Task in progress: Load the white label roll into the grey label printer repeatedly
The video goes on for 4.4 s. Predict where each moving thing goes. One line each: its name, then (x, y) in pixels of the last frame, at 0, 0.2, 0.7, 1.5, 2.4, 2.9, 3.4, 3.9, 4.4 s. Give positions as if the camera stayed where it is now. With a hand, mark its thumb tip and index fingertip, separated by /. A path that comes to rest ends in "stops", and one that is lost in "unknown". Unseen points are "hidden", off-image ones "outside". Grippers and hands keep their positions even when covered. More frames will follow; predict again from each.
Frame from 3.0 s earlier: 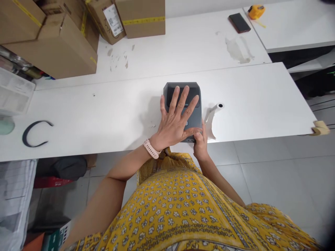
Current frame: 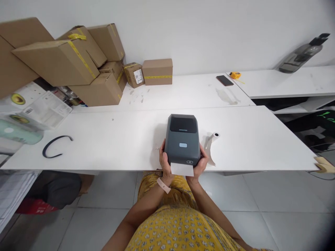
grey label printer: (183, 140) (182, 140) (182, 139) (183, 125) (183, 122) (182, 124) (183, 125) (183, 132) (183, 124)
large white label roll: hidden hidden hidden (181, 133) (179, 133) (218, 129) (203, 123) (202, 126) (202, 126)
left hand: (163, 149)/(164, 139) (163, 152)/(165, 142) (162, 151)/(164, 140) (170, 136)/(168, 131) (167, 136)/(168, 130) (168, 136)/(167, 130) (167, 136)/(167, 129) (174, 133)/(171, 121) (179, 112)/(176, 101)
right hand: (204, 156)/(200, 143) (203, 158)/(199, 147) (203, 157)/(199, 145) (203, 83)/(201, 75) (177, 141)/(172, 129) (222, 137)/(214, 115) (201, 129)/(200, 118) (211, 138)/(214, 120) (212, 141)/(210, 135)

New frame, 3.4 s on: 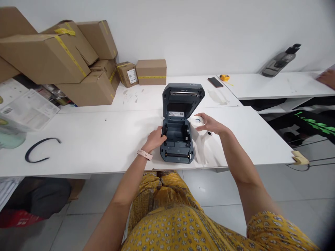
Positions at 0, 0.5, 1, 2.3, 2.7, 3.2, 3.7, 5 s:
grey label printer: (178, 125) (179, 132) (179, 124) (178, 123) (178, 120) (180, 121) (178, 120) (180, 134)
thin white label roll: (208, 135) (208, 135) (211, 132) (206, 131) (176, 136) (175, 136) (178, 137) (178, 151)
left hand: (163, 136)/(163, 129) (170, 133)/(167, 122) (175, 112)/(171, 101) (170, 136)/(161, 120) (167, 137)/(161, 123) (172, 135)/(165, 123) (168, 148)/(172, 132) (175, 166)/(178, 165)
right hand: (195, 129)/(194, 118) (205, 138)/(208, 120) (206, 140)/(204, 135) (200, 144)/(193, 138) (176, 139)/(175, 136) (175, 140)/(173, 138) (176, 139)/(173, 137) (197, 135)/(185, 128)

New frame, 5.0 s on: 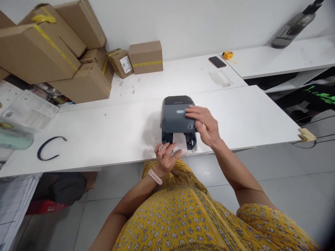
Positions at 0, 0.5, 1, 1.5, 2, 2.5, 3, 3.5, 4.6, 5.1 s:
grey label printer: (178, 121) (178, 124) (178, 125) (178, 125) (177, 125) (178, 118) (178, 107) stops
thin white label roll: (179, 139) hidden hidden hidden hidden (177, 127) (177, 127) (177, 127) (207, 122) (203, 123)
left hand: (177, 154)/(180, 153) (182, 154)/(177, 141) (171, 156)/(172, 159) (181, 152)/(178, 163) (153, 145)/(159, 144) (165, 125)/(162, 118) (169, 124)/(164, 116) (169, 124)/(165, 117) (164, 124)/(162, 116) (163, 124)/(162, 116)
right hand: (197, 120)/(184, 115) (194, 143)/(182, 132) (195, 141)/(183, 133) (189, 139)/(180, 134) (192, 139)/(186, 128) (193, 116)/(201, 86) (186, 83)/(187, 64) (175, 124)/(175, 126) (207, 127)/(208, 118) (196, 118)/(195, 108)

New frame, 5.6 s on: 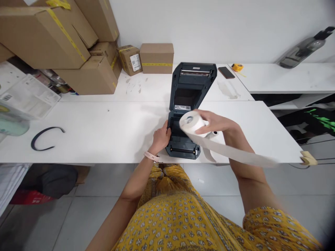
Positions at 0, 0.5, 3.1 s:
grey label printer: (184, 112) (185, 114) (185, 128)
large white label roll: (193, 123) (179, 129) hidden
left hand: (169, 128)/(168, 120) (168, 129)/(167, 120) (188, 141)/(184, 137)
right hand: (193, 133)/(188, 120) (176, 135)/(178, 124) (190, 138)/(189, 122)

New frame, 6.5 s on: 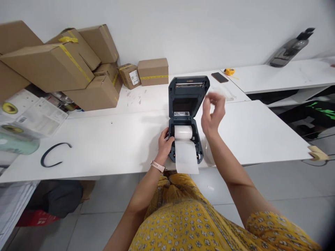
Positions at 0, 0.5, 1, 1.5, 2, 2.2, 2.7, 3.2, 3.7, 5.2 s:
grey label printer: (185, 120) (185, 118) (185, 120) (185, 120) (185, 119) (185, 120) (186, 119) (185, 119) (185, 119) (185, 136)
large white label roll: (183, 132) (182, 132) (194, 125) (206, 117) stops
thin white label roll: (213, 134) (213, 134) (213, 134) (217, 137) (219, 139) (241, 135) (184, 135) (186, 137) (183, 140) hidden
left hand: (173, 138)/(170, 127) (173, 138)/(167, 126) (173, 137)/(167, 126) (173, 137)/(167, 126) (173, 137)/(168, 126) (173, 137)/(167, 126) (172, 138)/(167, 126) (176, 136)/(168, 128) (186, 155)/(191, 151) (188, 173)/(185, 163)
right hand: (202, 100)/(204, 88) (182, 139)/(174, 125) unknown

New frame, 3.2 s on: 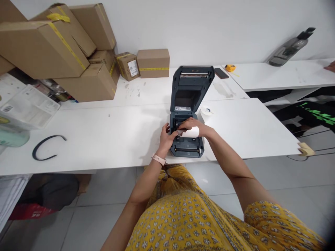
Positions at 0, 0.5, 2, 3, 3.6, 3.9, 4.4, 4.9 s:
grey label printer: (187, 114) (187, 113) (188, 130) (188, 131) (188, 130) (189, 131) (188, 120) (187, 115)
left hand: (177, 131)/(169, 123) (188, 149)/(194, 145) (188, 167)/(186, 158) (190, 160)/(186, 170) (166, 150)/(170, 156) (170, 144)/(169, 132) (171, 128)/(169, 122) (177, 129)/(171, 120)
right hand: (180, 133)/(181, 134) (183, 133)/(180, 133) (197, 151)/(192, 137) (203, 152)/(198, 136) (194, 145)/(187, 140) (208, 147)/(201, 132) (215, 104)/(223, 78) (198, 105)/(193, 103)

